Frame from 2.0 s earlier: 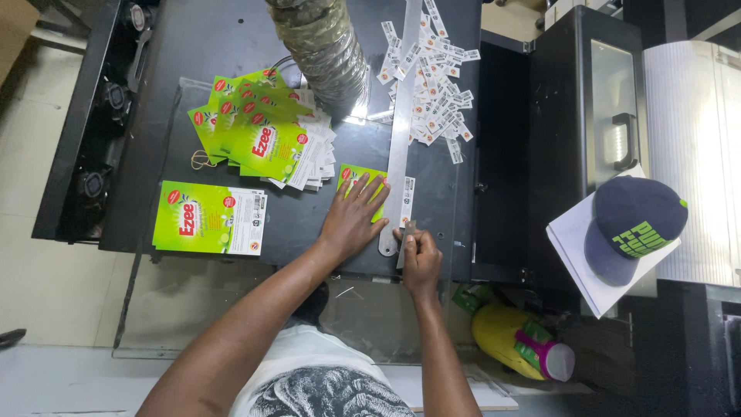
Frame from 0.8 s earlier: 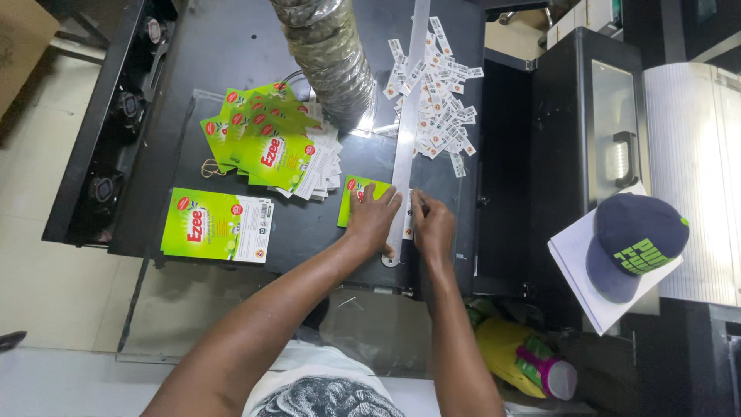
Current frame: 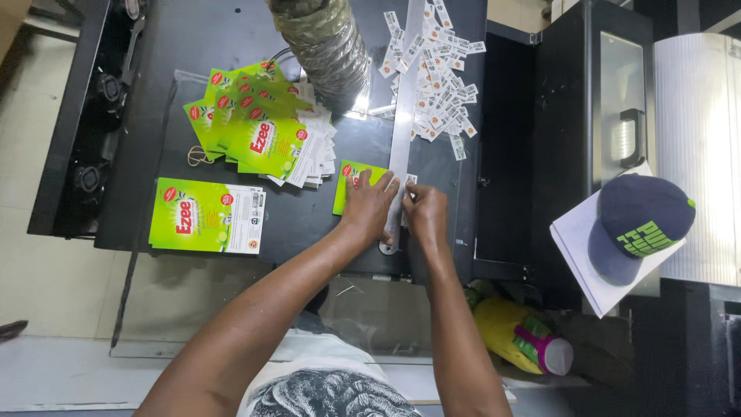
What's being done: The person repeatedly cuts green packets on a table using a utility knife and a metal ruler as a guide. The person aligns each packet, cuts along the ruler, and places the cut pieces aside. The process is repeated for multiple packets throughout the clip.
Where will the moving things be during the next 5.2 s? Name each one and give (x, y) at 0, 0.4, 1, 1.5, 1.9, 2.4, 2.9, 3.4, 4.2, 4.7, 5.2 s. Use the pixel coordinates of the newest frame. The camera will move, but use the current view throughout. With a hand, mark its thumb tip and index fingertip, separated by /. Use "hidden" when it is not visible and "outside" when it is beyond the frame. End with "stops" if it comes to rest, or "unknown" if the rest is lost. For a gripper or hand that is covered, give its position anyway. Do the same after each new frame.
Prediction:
utility knife blade: (410, 197) (404, 226) (409, 231) (413, 181) (406, 226) (413, 212) (413, 178) (412, 185) (412, 218) (431, 213) (424, 215)
long metal ruler: (404, 115) (403, 114) (400, 114) (402, 111) (400, 112) (402, 110) (403, 109) (402, 111) (402, 110) (405, 98) (413, 89)
green Ezee packet: (374, 193) (374, 193) (372, 195) (375, 193) (373, 193) (374, 194) (375, 193) (374, 193) (374, 193) (368, 193) (344, 221)
left hand: (389, 240)/(397, 183) (389, 239)/(396, 184) (388, 241)/(395, 184) (390, 241)/(397, 183) (387, 241)/(395, 183) (388, 240)/(395, 184) (390, 240)/(396, 183) (390, 241)/(397, 183) (389, 238)/(396, 183) (389, 242)/(394, 181) (375, 256)/(369, 219)
right hand: (407, 193)/(404, 189) (402, 227)/(398, 222) (407, 233)/(409, 227) (409, 177)/(408, 170) (404, 223)/(401, 220) (409, 211)/(412, 203) (409, 172)/(407, 170) (409, 179)/(405, 175) (416, 207)/(419, 201) (440, 209)/(443, 206) (433, 208)/(434, 207)

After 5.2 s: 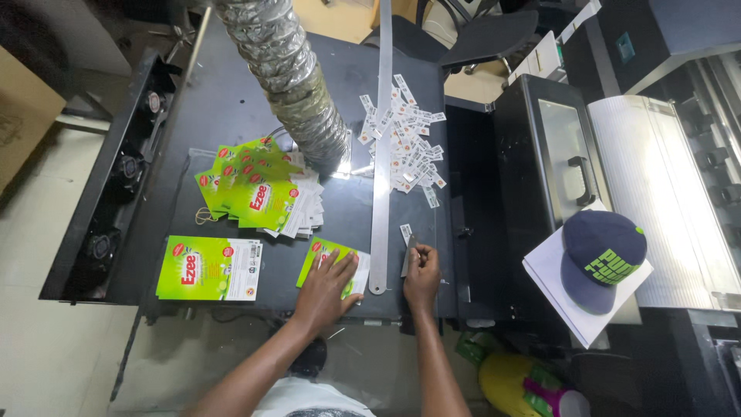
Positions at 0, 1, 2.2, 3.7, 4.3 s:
green Ezee packet: (335, 266) (277, 205) (270, 202) stops
green Ezee packet: (210, 269) (210, 269) (215, 271) (218, 269) (340, 258)
green Ezee packet: hidden hidden hidden (208, 271) (230, 270)
white printed packet strip: (406, 236) (406, 236) (415, 222) (413, 245) (413, 245)
left hand: (364, 297)/(357, 263) (295, 230)/(291, 193) (228, 303)/(224, 268) (214, 298)/(231, 293) (344, 275)/(349, 275)

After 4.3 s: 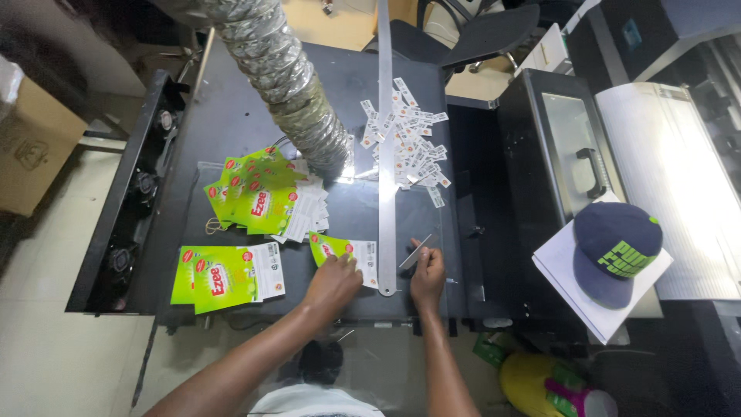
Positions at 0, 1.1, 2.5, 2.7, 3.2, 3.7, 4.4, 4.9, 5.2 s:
utility knife blade: (415, 253) (380, 293) (377, 293) (377, 293) (376, 292) (376, 293) (377, 293) (379, 292) (423, 303)
green Ezee packet: (346, 261) (365, 244) stops
left hand: (350, 278)/(356, 277) (376, 258)/(380, 229) (377, 257)/(377, 232) (377, 257)/(378, 232) (376, 257)/(378, 232) (377, 256)/(378, 230) (377, 257)/(378, 232) (374, 267)/(375, 234) (375, 267)/(378, 232)
right hand: (426, 250)/(415, 258) (388, 288)/(383, 278) (380, 279)/(378, 292) (379, 280)/(379, 293) (380, 281)/(380, 294) (379, 280)/(380, 292) (379, 282)/(379, 294) (385, 283)/(384, 297) (439, 286)/(427, 294)

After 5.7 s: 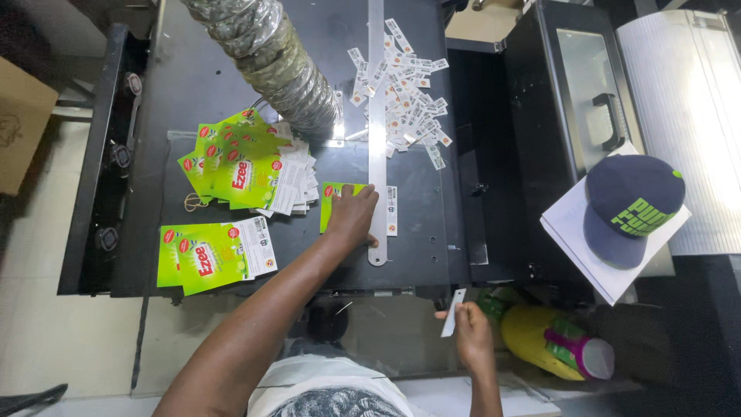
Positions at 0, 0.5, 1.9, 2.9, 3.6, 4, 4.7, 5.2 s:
utility knife blade: (453, 313) (432, 261) (392, 187) (387, 249) (395, 189) (392, 207) (404, 232) (401, 225)
right hand: (460, 303)/(446, 317) (436, 254)/(432, 255) (390, 186)/(386, 184) (385, 253)/(383, 243) (391, 182)/(391, 179) (391, 204)/(387, 199) (402, 233)/(404, 217) (404, 217)/(408, 210)

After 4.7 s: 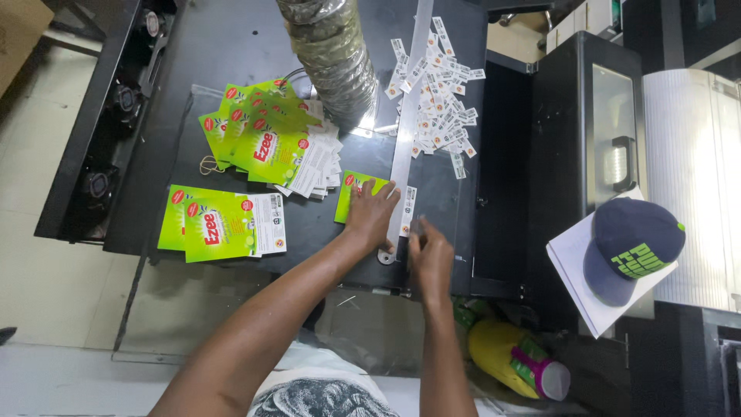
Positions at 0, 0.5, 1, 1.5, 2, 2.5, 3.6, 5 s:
utility knife blade: (416, 235) (413, 227) (414, 196) (409, 196) (409, 217) (414, 226) (414, 231) (436, 227)
green Ezee packet: (375, 204) (376, 203) (377, 205) (375, 203) (375, 204) (359, 221) (287, 160) (292, 160)
green Ezee packet: (235, 227) (235, 227) (235, 227) (235, 227) (235, 227) (235, 227) (235, 227) (308, 235)
white printed packet strip: hidden hidden hidden hidden hidden (419, 208) (419, 209) (440, 219)
left hand: (389, 250)/(398, 193) (392, 251)/(398, 193) (393, 250)/(399, 193) (392, 251)/(399, 192) (391, 250)/(399, 193) (387, 258)/(382, 209) (310, 188)/(315, 160) (298, 257)/(316, 253)
right hand: (414, 236)/(419, 220) (417, 220)/(421, 213) (414, 191)/(417, 181) (408, 190)/(405, 195) (412, 212)/(417, 202) (421, 219)/(426, 209) (420, 221)/(431, 206) (448, 223)/(437, 231)

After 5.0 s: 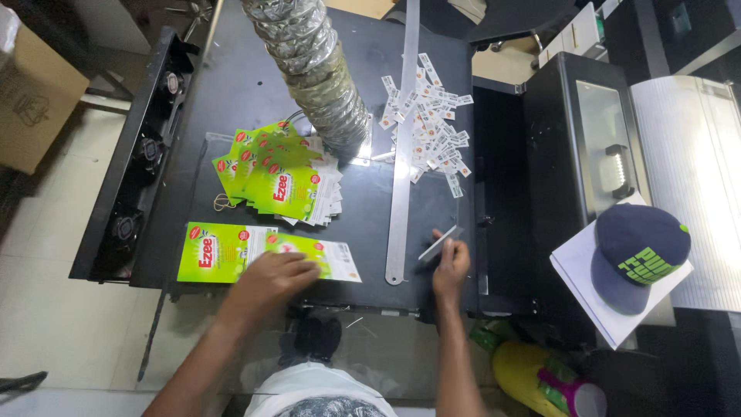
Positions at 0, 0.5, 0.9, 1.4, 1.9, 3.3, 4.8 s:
utility knife blade: (437, 244) (426, 263) (420, 268) (388, 295) (387, 292) (388, 291) (414, 224)
green Ezee packet: (313, 258) (366, 246) (372, 238) (377, 228) stops
white printed packet strip: (440, 236) (425, 256) hidden hidden hidden hidden hidden
left hand: (304, 280)/(320, 275) (363, 270)/(361, 274) (382, 264)/(389, 241) (387, 247)/(389, 219) (388, 246)/(393, 224) (387, 246)/(392, 226) (393, 267)/(397, 223)
right hand: (448, 240)/(438, 248) (442, 260)/(431, 266) (435, 264)/(423, 270) (396, 290)/(390, 290) (393, 283)/(390, 292) (394, 282)/(391, 293) (414, 221)/(420, 210)

